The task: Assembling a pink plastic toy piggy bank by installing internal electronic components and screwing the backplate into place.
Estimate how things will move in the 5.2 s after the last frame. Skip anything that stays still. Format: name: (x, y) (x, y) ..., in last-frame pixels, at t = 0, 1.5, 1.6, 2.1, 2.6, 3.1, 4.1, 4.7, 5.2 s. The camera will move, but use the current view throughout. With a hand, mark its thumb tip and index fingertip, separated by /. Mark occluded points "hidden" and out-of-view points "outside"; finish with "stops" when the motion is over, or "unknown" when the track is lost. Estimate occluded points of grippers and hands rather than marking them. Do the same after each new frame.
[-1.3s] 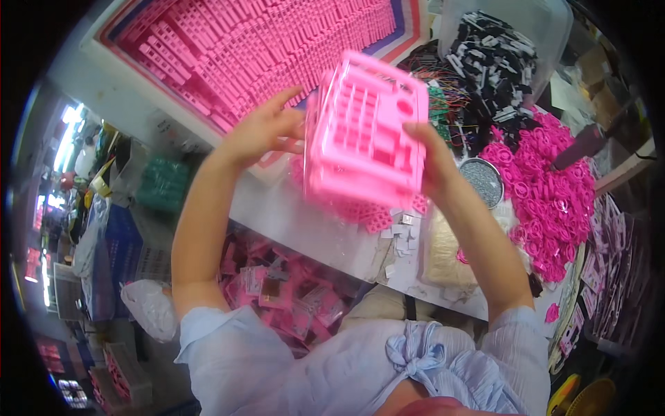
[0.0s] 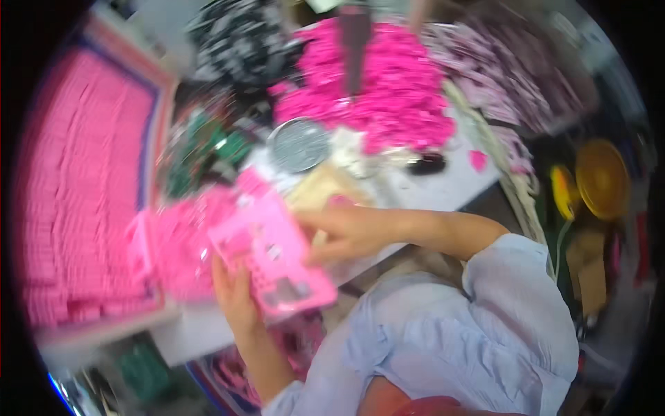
pink plastic piggy bank door panel: (270, 250) (349, 201) (345, 202) (342, 201) (342, 204) (346, 207) (315, 199) (307, 180) (335, 214)
Hello Kitty printed faceplate: hidden (355, 218) (348, 215) (331, 225) (335, 221) (342, 222) (322, 211) (313, 185) (333, 219)
left hand: (235, 262)/(213, 241) (313, 219)/(320, 215) (310, 219)/(313, 213) (336, 234)/(276, 213) (336, 229)/(280, 202) (345, 227)/(287, 208) (264, 210)/(275, 203) (259, 192)/(264, 180) (324, 267)/(332, 242)
right hand: (309, 244)/(295, 222) (382, 197)/(363, 175) (378, 197)/(359, 179) (358, 228)/(342, 190) (363, 227)/(341, 196) (371, 236)/(341, 199) (378, 222)/(363, 194) (367, 192)/(350, 170) (361, 198)/(346, 179)

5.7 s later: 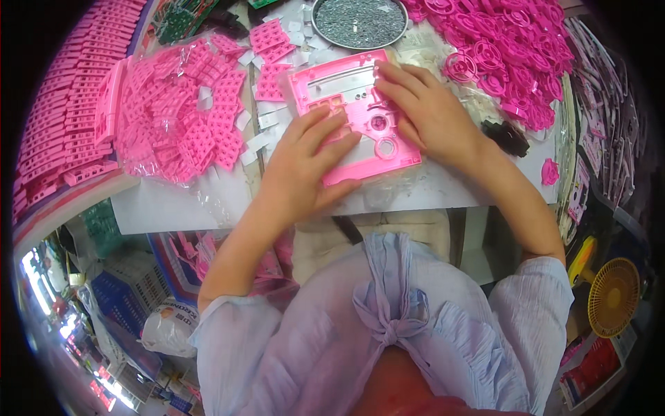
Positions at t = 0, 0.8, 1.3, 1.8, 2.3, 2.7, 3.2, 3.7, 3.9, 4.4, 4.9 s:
pink plastic piggy bank door panel: (353, 118) (360, 129) stops
small white round button: hidden hidden (382, 192) (376, 183) (376, 170) (376, 161) (376, 150) stops
dark gray electric screwdriver: (547, 2) (547, 2) (547, 2) (547, 2) (547, 2) (547, 2) outside (503, 133) (486, 139) (501, 130) (485, 60)
left hand: (350, 186)/(356, 138) (356, 190)/(359, 177) (389, 204)/(384, 207) (384, 200)/(380, 191) (362, 183)/(366, 166) (373, 69)/(371, 59) (376, 21)/(369, 23) (380, 162)/(384, 156) (378, 162)/(379, 158) (385, 178)/(381, 158) (372, 167)/(376, 155)
right hand: (393, 123)/(382, 85) (444, 155)/(442, 137) (395, 206)/(398, 183) (391, 185)/(390, 173) (395, 143)/(397, 133) (396, 141)/(404, 119) outside (491, 160)/(457, 38) (458, 168)/(437, 66) (416, 138)/(419, 100) (416, 112)/(394, 60)

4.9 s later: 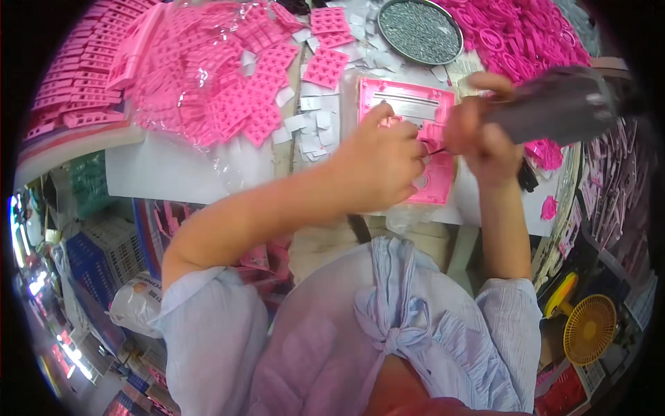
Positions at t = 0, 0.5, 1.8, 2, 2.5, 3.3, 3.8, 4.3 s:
dark gray electric screwdriver: (545, 109) (581, 71) stops
pink keypad button grid: (325, 68) (318, 58) hidden hidden (388, 138) stops
green and brown circuit board with wires: hidden hidden outside outside (361, 35) (331, 103) (343, 136) (335, 128)
left hand: (404, 172)/(410, 162) (314, 69)/(314, 68) (274, 20)/(267, 23) outside (347, 10)/(338, 14) (310, 126)/(322, 127) (322, 149)/(337, 129) (307, 134)/(346, 111)
right hand: (476, 133)/(466, 82) (549, 106)/(592, 92) (379, 215)/(373, 139) (379, 211)/(374, 136) (420, 184)/(415, 151) (364, 82)/(360, 95) (375, 114)/(371, 124) (368, 121)/(353, 113)

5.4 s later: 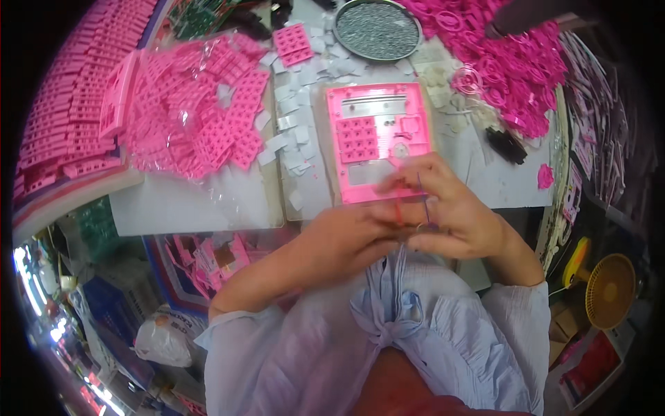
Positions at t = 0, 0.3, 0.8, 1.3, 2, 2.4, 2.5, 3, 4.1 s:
dark gray electric screwdriver: (525, 15) (525, 15) (525, 15) (525, 15) (525, 15) (501, 23) (504, 26) (507, 17) (548, 109)
green and brown circuit board with wires: (403, 214) (385, 163) (366, 139) (362, 140) stops
left hand: (392, 243)/(401, 231) (367, 229)/(371, 195) (341, 244)/(341, 199) (344, 194)/(338, 168) (365, 198)/(358, 161) (393, 28)/(387, 27) (396, 25)/(390, 25) (385, 10)/(374, 12) (404, 107)/(404, 95)
right hand: (416, 255)/(389, 211) (389, 158)/(373, 136) (361, 131)/(355, 114) (362, 129)/(353, 105) (522, 129)/(501, 96) outside outside outside (527, 122)/(516, 84)

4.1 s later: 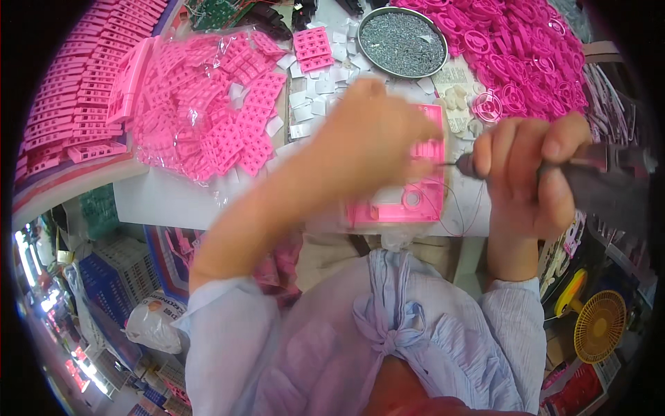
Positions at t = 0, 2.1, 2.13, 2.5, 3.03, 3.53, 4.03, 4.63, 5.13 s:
dark gray electric screwdriver: (577, 179) (511, 153) (505, 157) (492, 191) (508, 171) (472, 106) (507, 76) stops
left hand: (423, 130)/(425, 118) (386, 32)/(382, 28) (383, 29)/(379, 26) (397, 32)/(393, 34) (368, 188)/(366, 180) (368, 225)/(372, 209) (366, 203)/(369, 195) (371, 190)/(370, 179) (372, 192)/(368, 188)
right hand: (552, 187)/(551, 144) (419, 168)/(422, 132) (409, 172)/(413, 136) (364, 202)/(388, 178) (423, 205)/(402, 157) (354, 129)/(367, 119) (362, 151)/(353, 116) (392, 183)/(378, 161) (393, 182)/(386, 162)

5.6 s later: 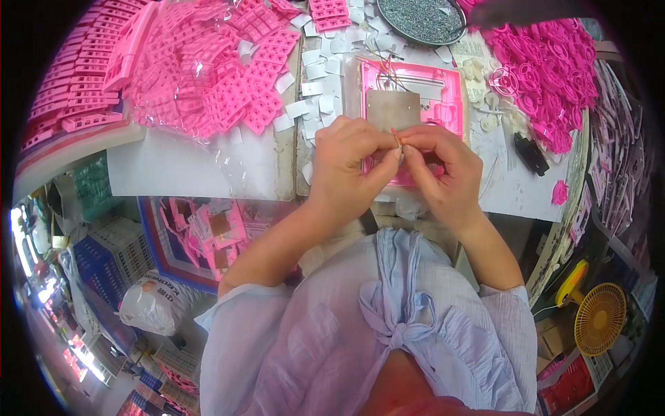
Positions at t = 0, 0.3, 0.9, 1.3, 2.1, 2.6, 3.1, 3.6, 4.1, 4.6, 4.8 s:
left hand: (389, 152)/(392, 145) (384, 133)/(389, 137) (384, 152)/(393, 139) (365, 188)/(350, 156) (387, 161)/(398, 156) (413, 156)/(403, 124) (400, 170)/(401, 150) (405, 192)/(412, 183) (406, 195)/(445, 183) (412, 199)/(447, 181) (411, 199)/(445, 179)
right hand: (405, 154)/(405, 141) (400, 160)/(403, 152) (401, 174)/(396, 159) (406, 173)/(396, 154) (432, 178)/(433, 157) (430, 171)/(432, 156) (454, 163)/(460, 156) (451, 185)/(457, 175) (456, 191)/(453, 173) (406, 95)/(409, 86) (395, 88)/(404, 85)

